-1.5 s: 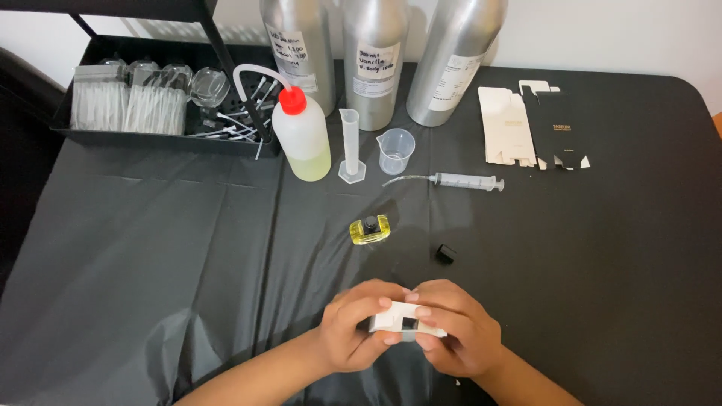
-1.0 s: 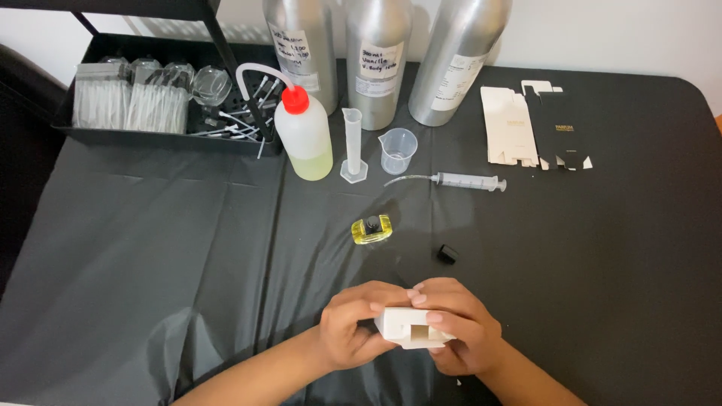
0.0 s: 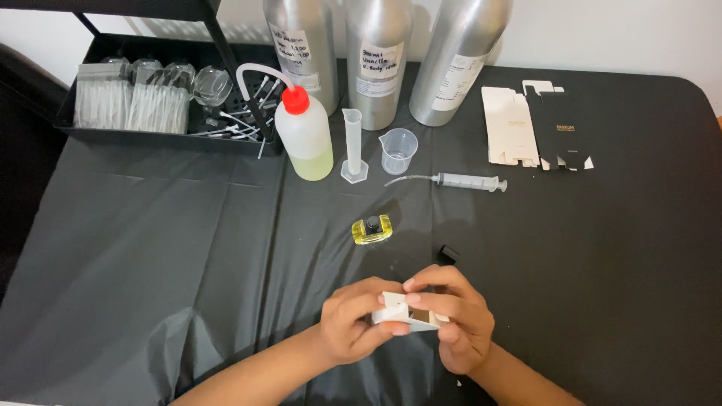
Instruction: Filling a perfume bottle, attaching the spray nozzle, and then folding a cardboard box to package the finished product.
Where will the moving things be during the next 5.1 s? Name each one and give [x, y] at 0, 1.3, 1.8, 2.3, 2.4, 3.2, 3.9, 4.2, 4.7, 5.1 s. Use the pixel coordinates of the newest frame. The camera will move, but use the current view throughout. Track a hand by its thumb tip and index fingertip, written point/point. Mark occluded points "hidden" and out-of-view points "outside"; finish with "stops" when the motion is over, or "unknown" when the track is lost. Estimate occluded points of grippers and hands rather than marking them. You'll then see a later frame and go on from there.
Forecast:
white cardboard perfume box: [406, 312] [409, 320] [405, 322] [406, 331] [408, 334] [410, 326] [402, 307] [400, 302] [396, 312] [405, 308]
left hand: [402, 326]/[385, 304] [397, 332]/[392, 313] [392, 331]/[404, 318] [389, 329]/[393, 330] [394, 331]/[403, 305] [396, 324]/[395, 328] [391, 319]/[386, 306] [393, 311]/[384, 295] [395, 310]/[385, 296] [394, 319]/[386, 310]
right hand: [452, 327]/[409, 302] [428, 332]/[452, 335] [426, 334]/[436, 335] [429, 343]/[437, 332] [436, 346]/[432, 325] [451, 314]/[433, 304] [424, 324]/[421, 311] [420, 308]/[423, 298] [415, 304]/[411, 284] [429, 316]/[416, 304]

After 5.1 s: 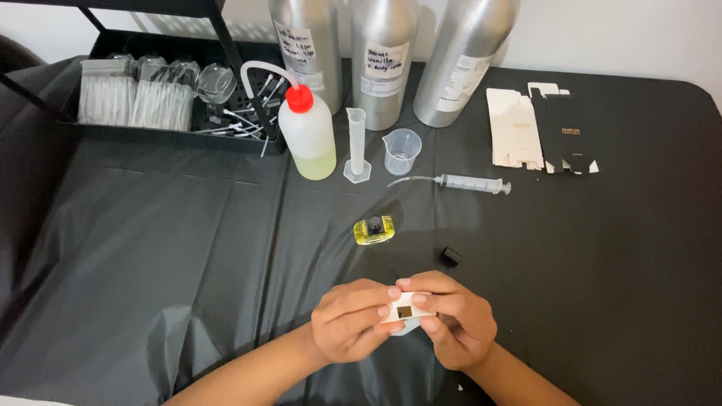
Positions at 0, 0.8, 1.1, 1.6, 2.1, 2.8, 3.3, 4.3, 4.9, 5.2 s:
white cardboard perfume box: [406, 311] [394, 317] [392, 320] [392, 326] [400, 303] [404, 300] [408, 291] [404, 289] stops
left hand: [395, 321]/[387, 313] [394, 315]/[391, 298] [383, 311]/[389, 296] [383, 310]/[389, 297] [408, 316]/[415, 275] [405, 302]/[411, 278] [406, 301]/[411, 276] [396, 294]/[402, 272] stops
right hand: [431, 319]/[417, 307] [417, 313]/[411, 292] [412, 313]/[404, 297] [410, 313]/[403, 299] [420, 315]/[418, 299] [421, 313]/[417, 285] [443, 297]/[430, 299] [430, 297]/[421, 289] [423, 304]/[416, 293] [421, 303]/[417, 293]

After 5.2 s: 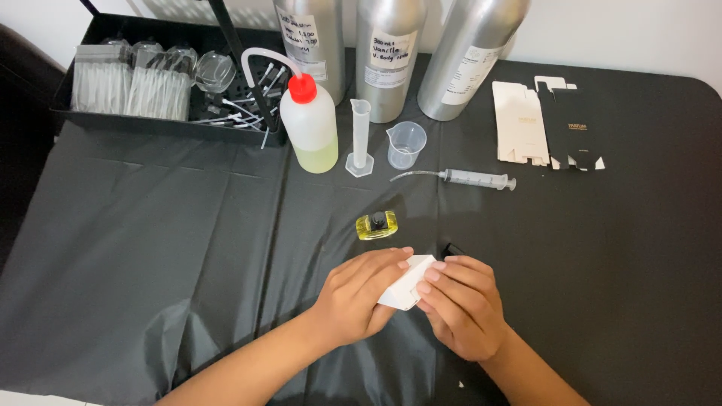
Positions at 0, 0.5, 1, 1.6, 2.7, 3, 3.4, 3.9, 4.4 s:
white cardboard perfume box: [405, 284] [404, 281] [402, 279] [400, 279] [399, 291] [396, 296] [398, 302] [422, 278] [411, 285]
left hand: [402, 290]/[406, 267] [400, 289]/[404, 288] [398, 289]/[398, 285] [393, 289]/[397, 289] [399, 296]/[399, 275] [396, 277]/[394, 235] [384, 266]/[385, 235] [398, 297]/[366, 234] [412, 300]/[393, 261]
right hand: [426, 300]/[423, 289] [427, 297]/[422, 286] [426, 297]/[423, 291] [420, 292]/[413, 281] [429, 289]/[424, 278] [438, 303]/[413, 277] [415, 295]/[404, 291] [439, 316]/[488, 253] [395, 293]/[427, 267]

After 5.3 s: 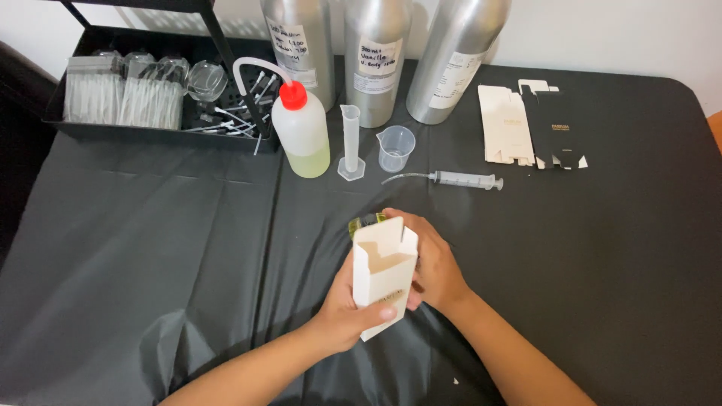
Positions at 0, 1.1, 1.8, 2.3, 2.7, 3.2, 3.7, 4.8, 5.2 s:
white cardboard perfume box: [382, 279] [399, 280] [394, 279] [389, 279] [388, 279] [389, 275] [395, 274] [354, 225] [336, 207]
glass bottle of yellow perfume: [367, 223] [433, 226] [405, 239] [391, 255] [388, 257] [389, 253] [404, 255] [426, 245] [414, 258]
left hand: [395, 309]/[398, 245] [402, 291]/[411, 259] [401, 285]/[403, 257] [393, 286]/[394, 267] [391, 287]/[395, 271] [391, 283]/[394, 266] [394, 285]/[406, 262] [363, 244]/[338, 199] [381, 309]/[346, 304]
right hand: [407, 257]/[389, 219] [441, 240]/[451, 216] [414, 246]/[427, 226] [396, 267]/[401, 239] [396, 267]/[398, 240] [472, 225]/[466, 204] [414, 264]/[404, 241] [451, 232]/[445, 220] [436, 248]/[430, 230]

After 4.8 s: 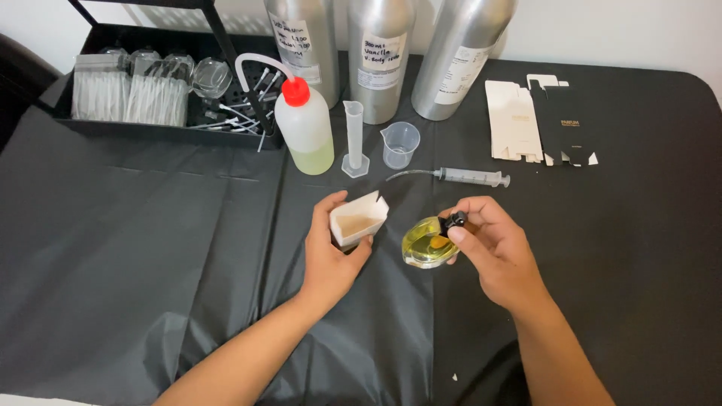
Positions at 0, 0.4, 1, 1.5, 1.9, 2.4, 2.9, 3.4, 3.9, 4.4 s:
white cardboard perfume box: [358, 221] [342, 204] stops
glass bottle of yellow perfume: [430, 241] [418, 255] [398, 272] [397, 261] stops
small black perfume cap: hidden hidden hidden [453, 232] [438, 217] [412, 231] [410, 235] stops
left hand: [367, 241]/[342, 195] [384, 305]/[348, 300] [407, 281]/[401, 258] [404, 266]/[396, 261] [407, 268]/[398, 263] [409, 271]/[401, 262] [408, 269]/[390, 270] [407, 268]/[386, 271] [407, 270]/[392, 267] [406, 270]/[392, 266]
right hand: [456, 229]/[450, 216] [441, 245]/[435, 227] [420, 261]/[415, 250] [443, 235]/[438, 232] [439, 220]/[433, 207] [416, 233]/[415, 214] [416, 234]/[410, 219] [413, 234]/[408, 221] [414, 235]/[409, 221] [414, 241]/[406, 228]

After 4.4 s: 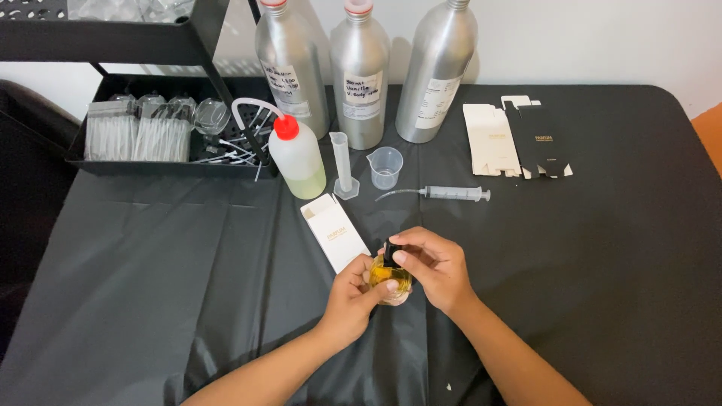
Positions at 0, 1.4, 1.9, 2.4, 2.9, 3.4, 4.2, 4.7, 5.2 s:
white cardboard perfume box: [335, 232] [353, 242] [377, 245] [400, 257] [404, 268] stops
glass bottle of yellow perfume: [388, 279] [405, 246] [419, 235] [435, 230] [417, 245] [418, 248] [407, 250] [404, 251] [399, 257]
small black perfume cap: [393, 254] [426, 224] [446, 214] [478, 224] [438, 229] [428, 232] [411, 239] [411, 242] [405, 255]
left hand: [395, 284]/[382, 280] [370, 258]/[325, 214] [392, 279]/[357, 232] [392, 286]/[383, 233] [412, 301]/[390, 249] [407, 292]/[409, 255] stops
right hand: [399, 255]/[392, 243] [421, 240]/[434, 212] [437, 232]/[457, 207] [462, 238]/[500, 222] [424, 248]/[445, 220] [420, 254]/[429, 221] [410, 258]/[413, 229] [413, 256]/[412, 232] [415, 253]/[409, 242]

